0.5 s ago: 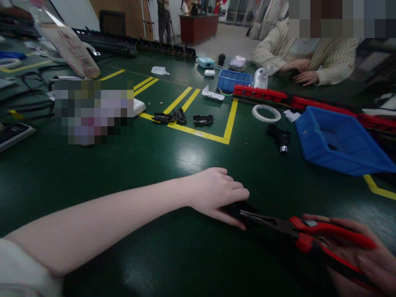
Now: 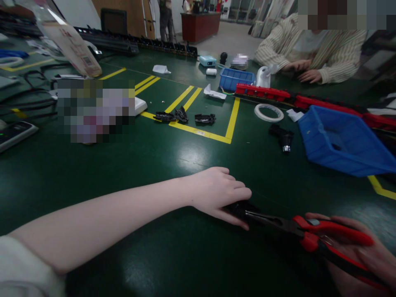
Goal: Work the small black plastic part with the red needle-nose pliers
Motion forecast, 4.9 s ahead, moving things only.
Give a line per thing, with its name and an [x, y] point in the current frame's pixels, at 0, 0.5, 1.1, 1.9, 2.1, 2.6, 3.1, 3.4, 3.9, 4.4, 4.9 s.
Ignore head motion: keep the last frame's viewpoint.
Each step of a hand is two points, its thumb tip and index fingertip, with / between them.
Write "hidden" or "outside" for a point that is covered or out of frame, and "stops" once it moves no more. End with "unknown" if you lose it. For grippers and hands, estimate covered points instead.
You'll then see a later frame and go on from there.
red needle-nose pliers: hidden hidden [312, 232] [309, 230] [307, 226] [309, 228] [305, 227] [307, 228] stops

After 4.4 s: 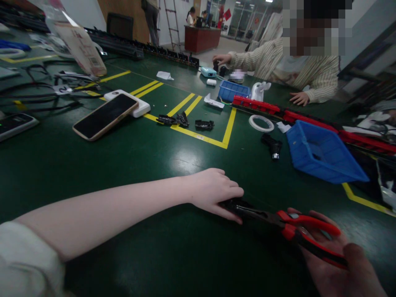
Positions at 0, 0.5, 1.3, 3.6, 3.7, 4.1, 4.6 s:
right hand: [337, 226]/[312, 216] [339, 230]/[315, 218] [317, 228]/[313, 218] unknown

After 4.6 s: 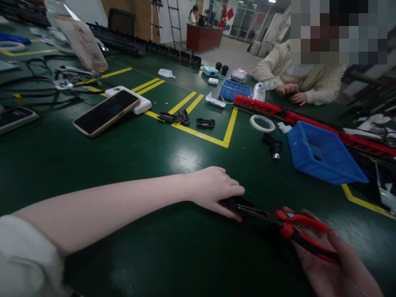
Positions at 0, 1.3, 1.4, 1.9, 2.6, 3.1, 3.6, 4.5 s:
right hand: [322, 223]/[305, 215] [333, 225]/[311, 214] [332, 223]/[315, 215] [335, 223]/[313, 214] [336, 224]/[308, 214] [333, 226]/[306, 214] [335, 224]/[308, 213] [339, 222]/[305, 214]

